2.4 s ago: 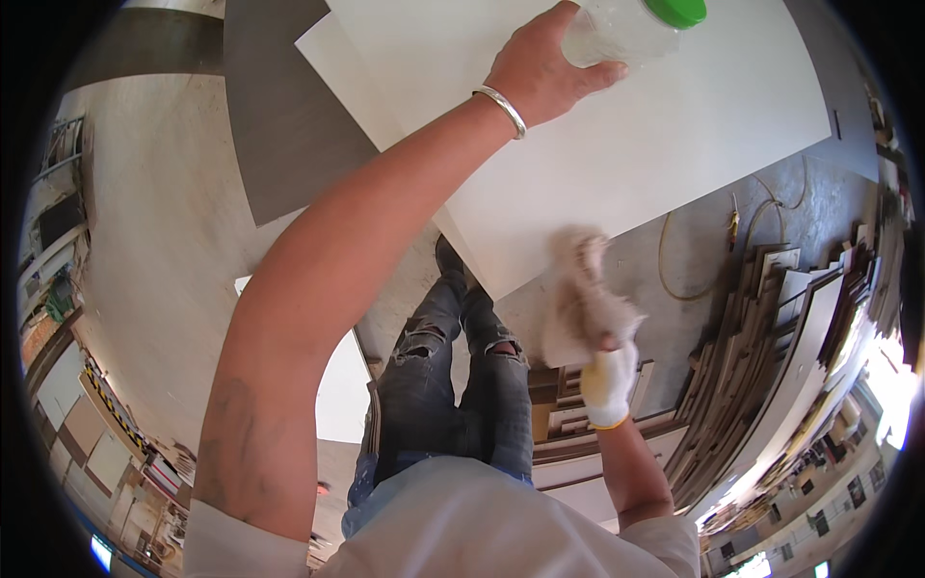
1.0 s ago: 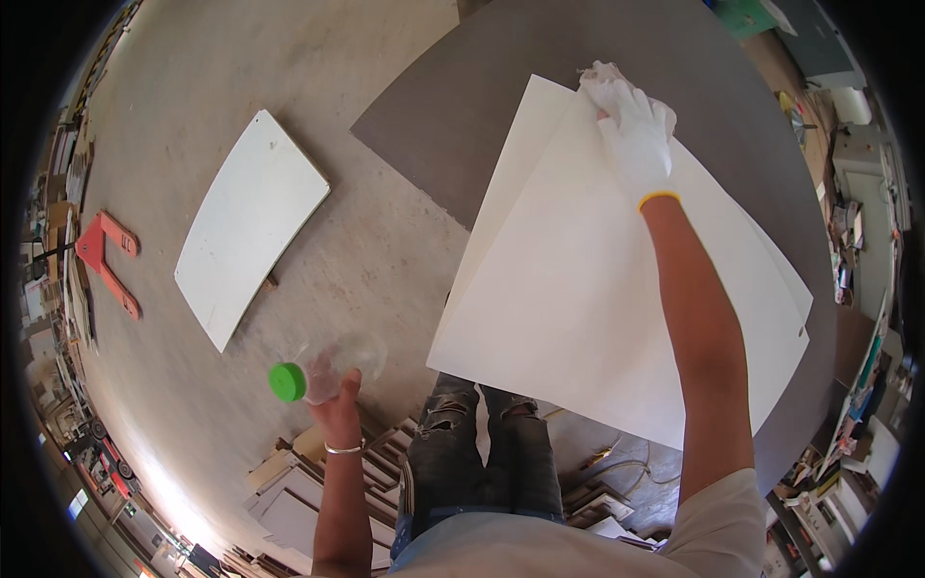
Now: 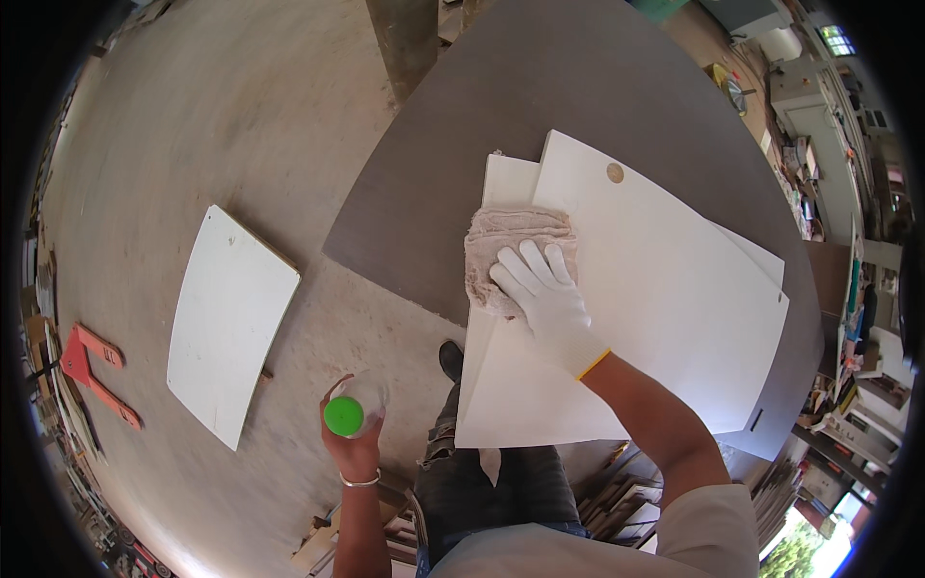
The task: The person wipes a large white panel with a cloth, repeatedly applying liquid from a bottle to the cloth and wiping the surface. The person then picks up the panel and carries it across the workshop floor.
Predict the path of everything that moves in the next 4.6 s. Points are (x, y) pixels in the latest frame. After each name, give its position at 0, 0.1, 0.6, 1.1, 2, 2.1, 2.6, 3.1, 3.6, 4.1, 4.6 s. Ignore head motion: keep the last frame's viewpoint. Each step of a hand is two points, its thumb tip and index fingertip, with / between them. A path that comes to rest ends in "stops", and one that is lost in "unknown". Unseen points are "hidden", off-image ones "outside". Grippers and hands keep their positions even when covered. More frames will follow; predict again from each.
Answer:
clear plastic bottle with green cap: (356, 403) (350, 404) (352, 384) (406, 203) (401, 218) (401, 220) (401, 221) (397, 218) (408, 217) (397, 219) (405, 225)
beige wiping cloth: (517, 253) (527, 220) (568, 123) (521, 213) (563, 163) (559, 179) (494, 353) (549, 195) (580, 140) (479, 387) (473, 403)
left hand: (379, 410)/(346, 381) (375, 410)/(342, 381) (381, 384)/(336, 353) (409, 224)/(367, 192) (414, 236)/(381, 201) (414, 235)/(380, 201) (424, 231)/(388, 196) (421, 228)/(387, 193) (420, 228)/(390, 194) (422, 228)/(387, 193) (425, 222)/(391, 195)
right hand: (516, 282)/(505, 264) (529, 250)/(519, 228) (553, 159)/(552, 138) (524, 261)/(518, 238) (549, 241)/(540, 216) (543, 249)/(534, 223) (518, 372)/(508, 355) (551, 257)/(543, 241) (568, 192)/(565, 168) (500, 418)/(482, 394) (485, 448)/(470, 426)

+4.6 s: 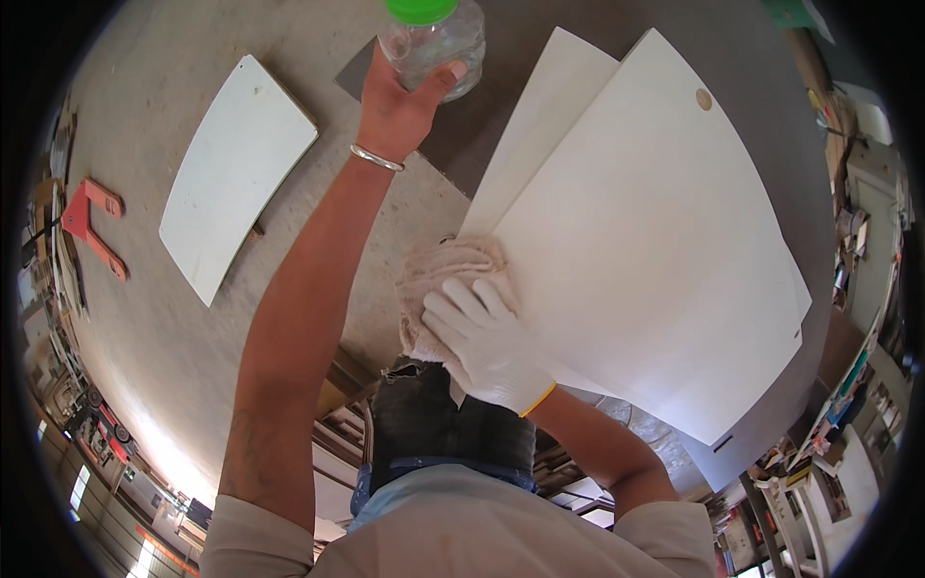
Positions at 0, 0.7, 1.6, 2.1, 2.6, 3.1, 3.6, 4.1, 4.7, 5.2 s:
clear plastic bottle with green cap: (432, 40) (443, 30) (466, 33) stops
beige wiping cloth: (452, 292) (524, 368) (451, 274) (574, 354) (681, 429) (535, 408) (521, 451) (550, 451) (604, 448) (621, 454)
large white panel with hinge holes: (650, 243) (650, 243) (650, 243) (650, 243) (650, 243) (650, 243) (650, 243) (650, 243) (705, 307) (768, 342)
left hand: (460, 68)/(430, 33) (460, 59)/(426, 17) (379, 225)/(397, 205) (451, 255)/(467, 220) (493, 278)/(514, 240) (620, 385)/(666, 376) (636, 362)/(676, 352) (612, 366)/(638, 361) (664, 413)/(702, 406) (796, 470)/(807, 466)
right hand: (449, 351)/(440, 318) (560, 400)/(543, 357) (419, 333)/(421, 300) (545, 395)/(563, 369) (650, 429)/(671, 418) (533, 422)/(532, 408) (510, 453)/(514, 446) (546, 458)/(546, 446) (604, 455)/(605, 442) (616, 462)/(620, 451)

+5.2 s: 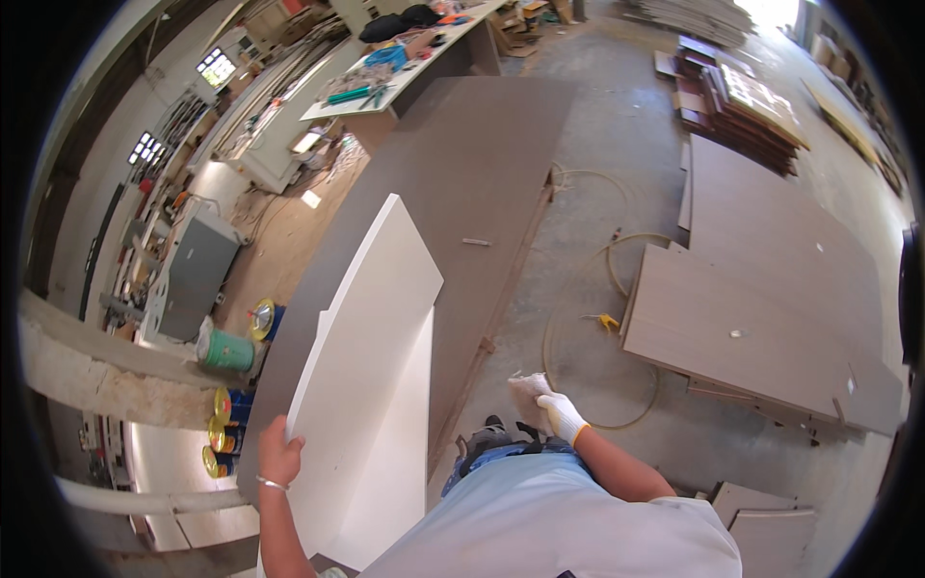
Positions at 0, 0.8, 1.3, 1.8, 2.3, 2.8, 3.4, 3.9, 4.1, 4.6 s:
beige wiping cloth: (529, 397) (447, 429) (466, 415) (601, 409) (624, 484) (584, 554) outside outside outside (590, 537)
large white panel with hinge holes: (354, 368) (387, 351) (449, 337) (668, 335) (709, 460) (669, 551) outside outside outside outside
left hand: (301, 441)/(293, 426) (287, 429)/(272, 436) (311, 374)/(289, 367) (688, 326)/(668, 285) (761, 374)/(751, 351) (726, 497)/(726, 476) (721, 561)/(720, 547) (703, 568)/(703, 565) (604, 559)/(601, 553) (477, 536)/(478, 532)
right hand: (537, 401)/(531, 396) (458, 416)/(450, 416) (478, 403)/(467, 399) (622, 415)/(618, 405) (629, 503)/(633, 498) (580, 575)/(583, 572) outside outside outside (598, 568)/(603, 538)

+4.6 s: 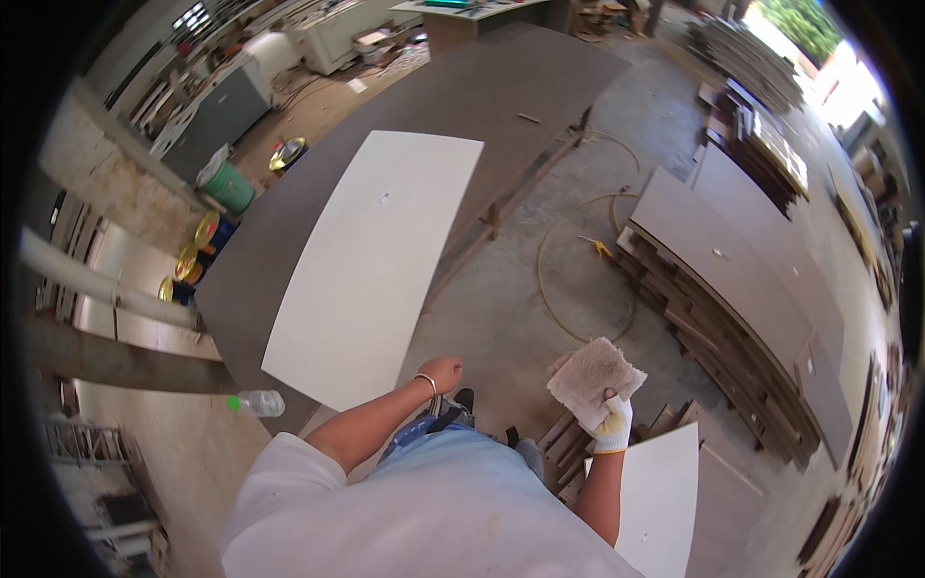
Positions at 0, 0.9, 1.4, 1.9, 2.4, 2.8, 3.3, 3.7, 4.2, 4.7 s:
beige wiping cloth: (594, 381) (466, 259) (476, 203) (455, 155) (340, 218) (342, 203) (273, 353) (347, 197) (267, 364) (366, 425)
left hand: (455, 389)/(455, 389) (377, 290)/(366, 276) (379, 264)/(361, 252) (393, 266)/(372, 256) (405, 259)/(386, 254) (404, 241)/(386, 236) (401, 260)/(389, 252) (375, 372)/(352, 364) (373, 356)/(347, 353) (444, 309)/(438, 305)
right hand: (599, 419)/(603, 391) (465, 287)/(454, 263) (464, 226)/(466, 202) (442, 169)/(445, 152) (345, 236)/(332, 229) (352, 222)/(333, 216) (288, 361)/(275, 361) (351, 214)/(337, 211) (289, 375)/(271, 379) (395, 424)/(377, 439)

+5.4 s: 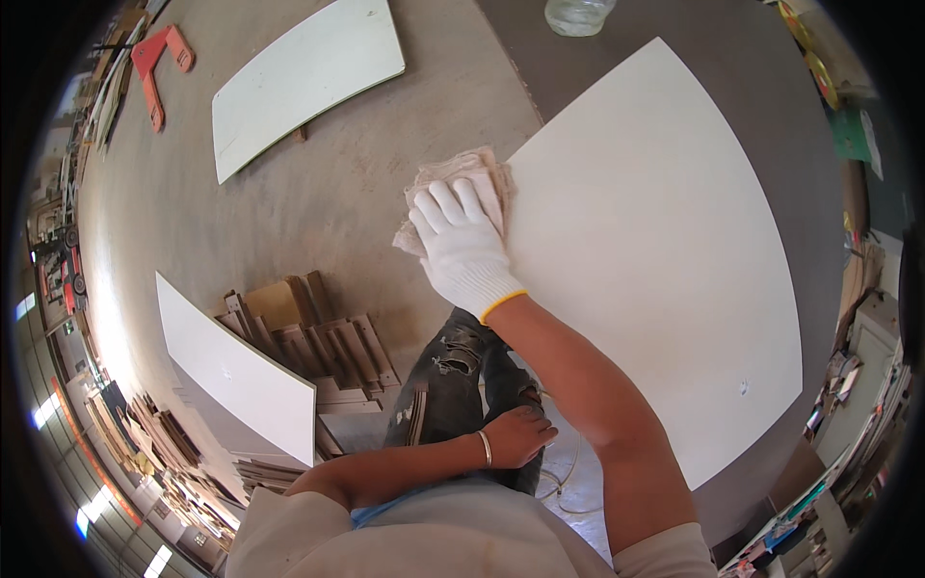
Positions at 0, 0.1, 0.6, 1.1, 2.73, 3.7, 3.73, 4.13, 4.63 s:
beige wiping cloth: (457, 198) (465, 211) (575, 117) (531, 278) (495, 196) (514, 274) (529, 289) (643, 430) (566, 506)
left hand: (533, 445)/(551, 430) (537, 437)/(552, 422) (537, 415)/(550, 402) (538, 415)/(553, 401) (549, 307)/(550, 294) (538, 382)/(543, 372) (536, 395)/(540, 386) (506, 347)/(522, 336) (613, 361)/(655, 368)
right hand: (436, 262)/(426, 224) (440, 266)/(431, 230) (521, 170)/(522, 146) (525, 326)/(512, 289) (500, 249)/(475, 209) (517, 330)/(502, 294) (529, 338)/(516, 303) (618, 452)/(622, 432) (566, 511)/(567, 506)

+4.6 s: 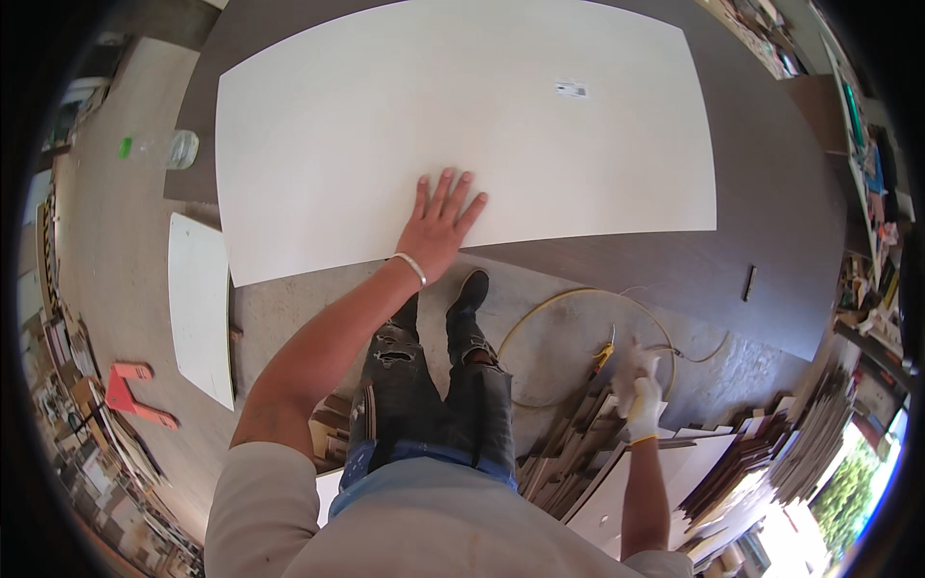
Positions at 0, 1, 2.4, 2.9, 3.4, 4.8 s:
beige wiping cloth: (633, 373) (541, 370) (546, 389) (681, 363) (466, 159) (242, 185)
large white panel with hinge holes: (462, 127) (520, 36) (503, 193) (472, 165) (411, 150) (411, 150)
left hand: (447, 230)/(482, 191) outside (468, 61)/(474, 61) (310, 263)/(283, 235) (235, 275)/(214, 268) (207, 143)/(189, 130)
right hand: (638, 378)/(634, 372) (552, 366)/(546, 358) (570, 407)/(567, 389) (697, 409)/(691, 352) (491, 203)/(494, 157) (243, 203)/(238, 193)

